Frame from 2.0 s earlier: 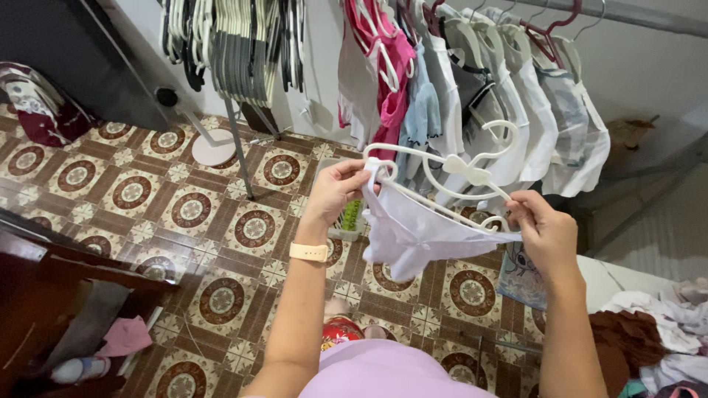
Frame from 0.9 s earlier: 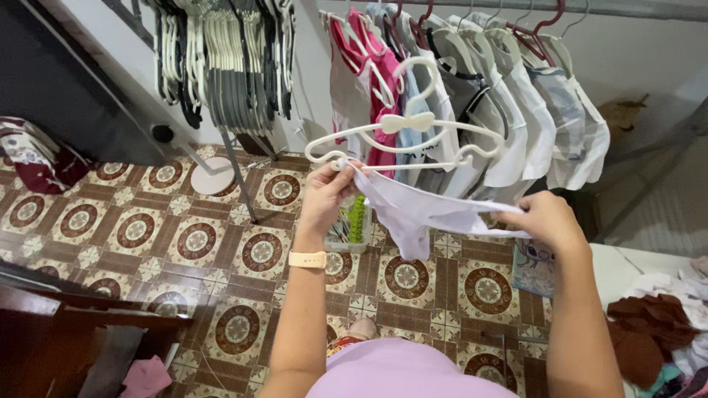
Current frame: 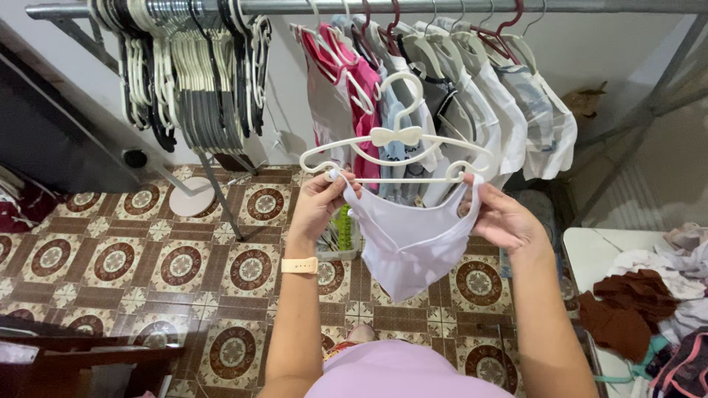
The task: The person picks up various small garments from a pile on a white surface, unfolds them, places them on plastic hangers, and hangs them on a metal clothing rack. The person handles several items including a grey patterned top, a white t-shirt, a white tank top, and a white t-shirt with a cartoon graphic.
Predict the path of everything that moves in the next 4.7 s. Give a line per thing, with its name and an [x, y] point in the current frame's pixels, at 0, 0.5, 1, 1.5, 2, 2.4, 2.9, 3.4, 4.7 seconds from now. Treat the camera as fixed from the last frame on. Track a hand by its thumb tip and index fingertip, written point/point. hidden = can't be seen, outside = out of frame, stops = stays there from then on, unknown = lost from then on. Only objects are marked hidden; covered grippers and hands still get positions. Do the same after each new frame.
white tank top: [409, 245] [415, 238] [411, 248] [451, 226] [522, 275] [612, 272] [641, 205] [551, 156] [487, 194]
white plastic hanger with bow: [396, 147] [409, 156] [412, 145] [466, 160] [660, 168] outside outside [621, 46] [557, 72]
left hand: [341, 178]/[349, 176] [354, 186]/[360, 183] [355, 177]/[365, 177] [404, 167]/[414, 165] [476, 211]/[482, 198] [559, 189]/[572, 184] [601, 134]/[609, 123] [565, 114]/[570, 100] [580, 234]/[590, 233]
right hand: [486, 185]/[470, 179] [479, 186]/[474, 179] [463, 190]/[462, 177] [558, 190]/[528, 192] outside outside outside [684, 76]/[655, 72] outside

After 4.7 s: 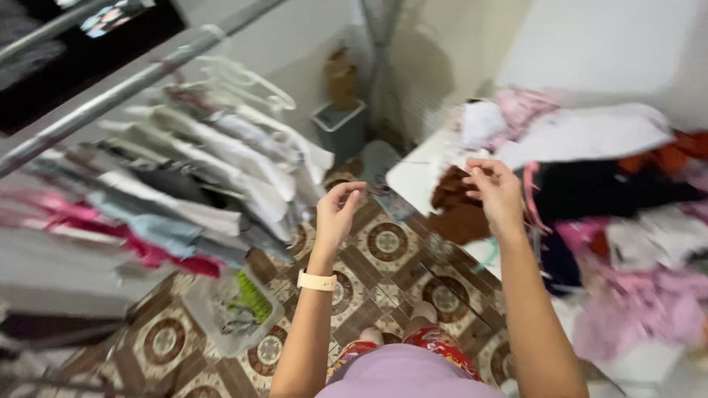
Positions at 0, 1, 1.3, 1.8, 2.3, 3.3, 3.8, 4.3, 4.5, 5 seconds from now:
white t-shirt with cartoon graphic: [586, 133] [576, 118] [623, 63] [599, 135] [382, 264] outside outside outside outside [251, 386]
left hand: [357, 192]/[363, 184] [548, 203]/[553, 185] [549, 200]/[550, 187] [511, 176]/[506, 171] [275, 283]/[272, 271] outside outside outside outside [234, 395]/[199, 392]
right hand: [475, 170]/[471, 164] [611, 100]/[606, 102] outside [689, 20]/[643, 32] [437, 166]/[442, 177] [236, 325]/[245, 315] outside/[208, 382] [269, 334]/[278, 322] [234, 310]/[234, 324] [190, 362]/[174, 357]

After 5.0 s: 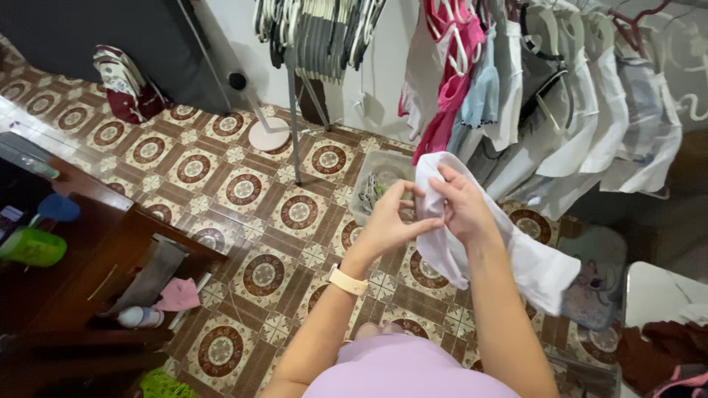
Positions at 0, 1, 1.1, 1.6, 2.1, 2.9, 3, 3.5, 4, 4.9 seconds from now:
white t-shirt with cartoon graphic: [487, 230] [427, 249] [430, 247] [423, 243] [405, 232] [401, 229] [397, 230] [389, 231] [383, 236] [393, 226]
left hand: [436, 223]/[420, 196] [429, 197]/[426, 203] [419, 192]/[414, 200] [400, 216]/[402, 206] [383, 188]/[391, 189] [395, 212]/[396, 196] [395, 228]/[394, 207] [370, 199]/[372, 185] [339, 197]/[344, 196] [352, 200]/[357, 195]
right hand: [433, 178]/[425, 166] [450, 182]/[443, 183] [452, 183]/[442, 183] [458, 182]/[449, 183] [452, 215]/[444, 209] [437, 205]/[439, 201] [427, 203]/[427, 197] [405, 213]/[413, 199] [397, 222]/[406, 201] [413, 206]/[420, 188]

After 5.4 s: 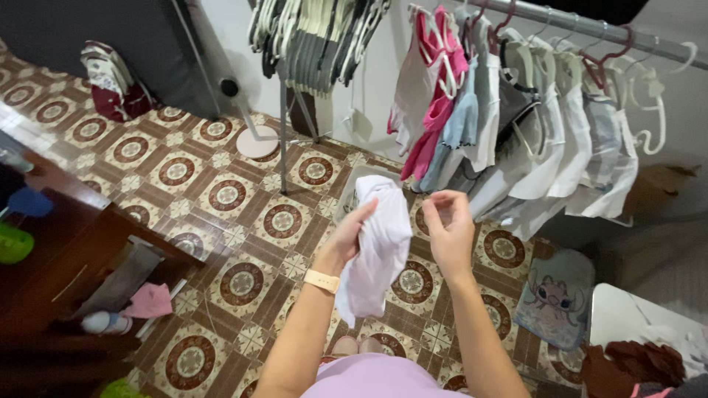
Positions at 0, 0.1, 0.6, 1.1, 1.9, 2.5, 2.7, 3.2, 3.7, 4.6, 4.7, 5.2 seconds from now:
white t-shirt with cartoon graphic: [376, 243] [385, 238] [438, 255] [469, 260] [483, 255] [460, 252] [465, 246] [424, 254] [409, 269] [404, 233] stops
left hand: [375, 199]/[393, 202] [387, 202]/[404, 205] [442, 236]/[448, 227] [450, 215]/[439, 196] [462, 257]/[471, 240] [416, 223]/[412, 224] [404, 213]/[407, 210] [428, 213]/[426, 214] [417, 230]/[406, 213] [394, 198]/[399, 200] [374, 188]/[378, 193] [329, 204]/[308, 158]
right hand: [428, 205]/[434, 202] [425, 209]/[423, 211] [468, 239]/[459, 261] [555, 249]/[526, 237] [532, 239]/[513, 219] [576, 226]/[547, 233] [588, 226]/[566, 217] [500, 243]/[535, 225] [429, 221]/[429, 216] [444, 223]/[448, 227] [466, 220]/[462, 224] [558, 219]/[575, 196]

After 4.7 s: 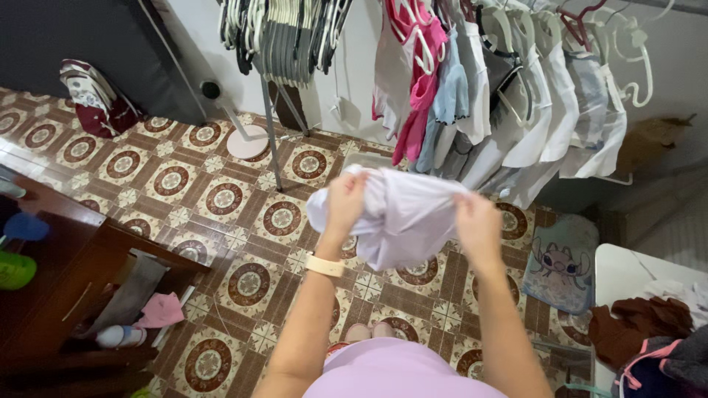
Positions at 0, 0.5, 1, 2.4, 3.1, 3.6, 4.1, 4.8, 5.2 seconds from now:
white t-shirt with cartoon graphic: [398, 216] [398, 209] [356, 230] [379, 212] [389, 217] [375, 253] [389, 242] [388, 220] [367, 228]
left hand: [364, 174]/[368, 178] [320, 194]/[295, 150] [355, 181]/[354, 171] [323, 167]/[336, 166] [334, 163]/[348, 163] [411, 196]/[396, 200] [379, 182]/[364, 189] [343, 180]/[355, 178] [318, 171]/[325, 163]
right hand: [458, 195]/[455, 200] [548, 183]/[563, 159] [422, 199]/[412, 197] [458, 183]/[443, 189] [443, 226]/[457, 176] [433, 178]/[418, 180] [423, 203]/[427, 200] [419, 183]/[434, 188] [392, 186]/[392, 180]

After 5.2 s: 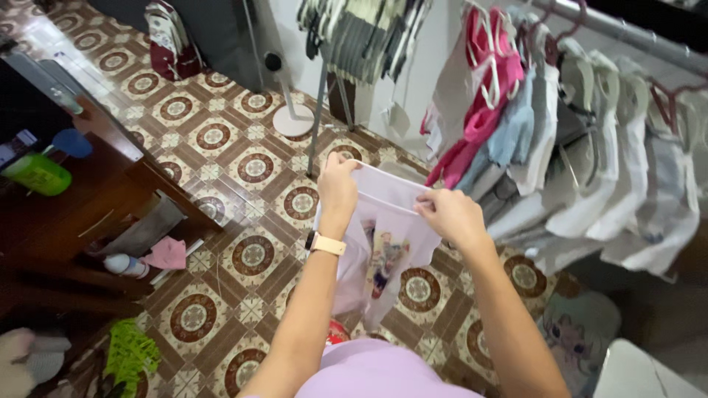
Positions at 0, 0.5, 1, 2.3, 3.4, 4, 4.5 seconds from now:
white t-shirt with cartoon graphic: [379, 241] [339, 180] [319, 147] [375, 176] [466, 215] [451, 186] [440, 204]
cream and grey hanger: hidden hidden hidden [451, 134] [512, 218] [509, 163] [506, 152]
left hand: [349, 171]/[359, 165] [322, 133]/[333, 125] [302, 104]/[313, 96] [372, 131]/[383, 121] [511, 210]/[533, 203] [489, 151]/[489, 143] [456, 126]/[462, 120]
right hand: [417, 208]/[420, 202] [379, 93]/[375, 92] [406, 29]/[407, 30] [504, 173]/[494, 168] [532, 244]/[521, 242] [517, 175]/[518, 176] [475, 215]/[467, 217]

